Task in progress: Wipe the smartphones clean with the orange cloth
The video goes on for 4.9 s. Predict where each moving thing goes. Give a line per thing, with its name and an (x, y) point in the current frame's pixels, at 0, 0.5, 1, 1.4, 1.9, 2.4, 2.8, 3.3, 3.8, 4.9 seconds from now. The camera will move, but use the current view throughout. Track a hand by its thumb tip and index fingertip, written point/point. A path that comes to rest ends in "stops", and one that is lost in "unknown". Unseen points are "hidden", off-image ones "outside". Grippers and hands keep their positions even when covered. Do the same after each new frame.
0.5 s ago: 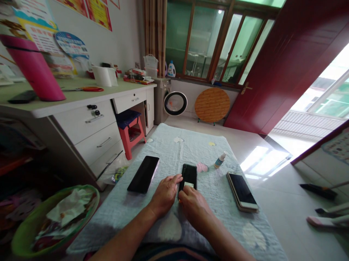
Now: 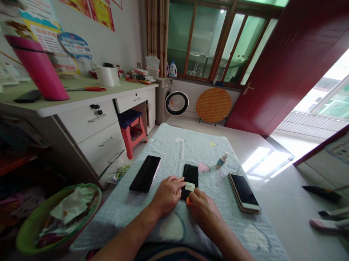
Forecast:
orange cloth: (188, 200) (193, 203) (179, 200) (191, 202) (185, 201) (187, 201) (193, 203) stops
right hand: (193, 201)/(189, 205) (196, 202)/(194, 206) (182, 198)/(179, 198) (195, 202)/(193, 204) (188, 200)/(185, 201) (190, 200)/(188, 201) (197, 202)/(194, 203) (182, 197)/(178, 195) (197, 202)/(195, 203) (197, 202)/(194, 203)

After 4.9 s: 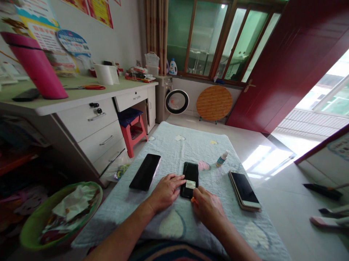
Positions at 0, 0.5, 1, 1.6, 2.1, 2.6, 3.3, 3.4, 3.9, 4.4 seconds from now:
orange cloth: (193, 200) (181, 196) (193, 200) (205, 198) (201, 167) (202, 180) (203, 208) (203, 210) (191, 189) (191, 164)
left hand: (178, 192)/(188, 182) (179, 192)/(189, 182) (183, 200)/(188, 182) stops
right hand: (197, 200)/(195, 201) (184, 195)/(180, 195) (197, 199)/(195, 200) (205, 198)/(203, 199) (203, 165)/(202, 164) (203, 177)/(199, 181) (204, 200)/(200, 206) (203, 204)/(198, 210) (194, 190)/(192, 195) (193, 163)/(191, 166)

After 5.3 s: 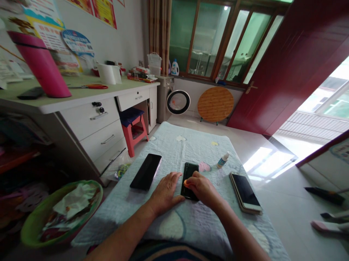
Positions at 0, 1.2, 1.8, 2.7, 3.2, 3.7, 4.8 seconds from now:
orange cloth: (187, 183) (181, 189) (181, 186) (182, 184) (182, 188) (183, 173) (183, 172)
left hand: (183, 197)/(183, 175) (207, 229)/(204, 205) (196, 221)/(197, 204) (191, 217)/(196, 206) (190, 218)/(195, 206) (191, 216)/(195, 209) (190, 213)/(194, 208)
right hand: (190, 185)/(186, 188) (183, 190)/(180, 192) (184, 186)/(179, 190) (185, 199)/(179, 199) (183, 197)/(180, 198) (184, 173)/(181, 178) (181, 174)/(181, 177)

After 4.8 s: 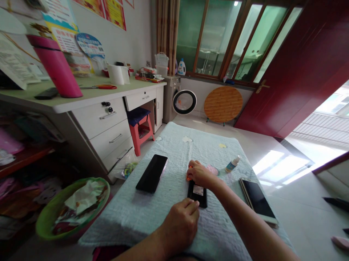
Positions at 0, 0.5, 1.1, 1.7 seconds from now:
orange cloth: (189, 175) (193, 163) (203, 170) (205, 197)
left hand: (197, 219)/(201, 214) (200, 214)/(201, 214) (197, 204)/(199, 208) (199, 202)/(202, 204)
right hand: (188, 177)/(187, 180) (193, 162)/(192, 165) (202, 164)/(201, 168) (208, 187)/(207, 192)

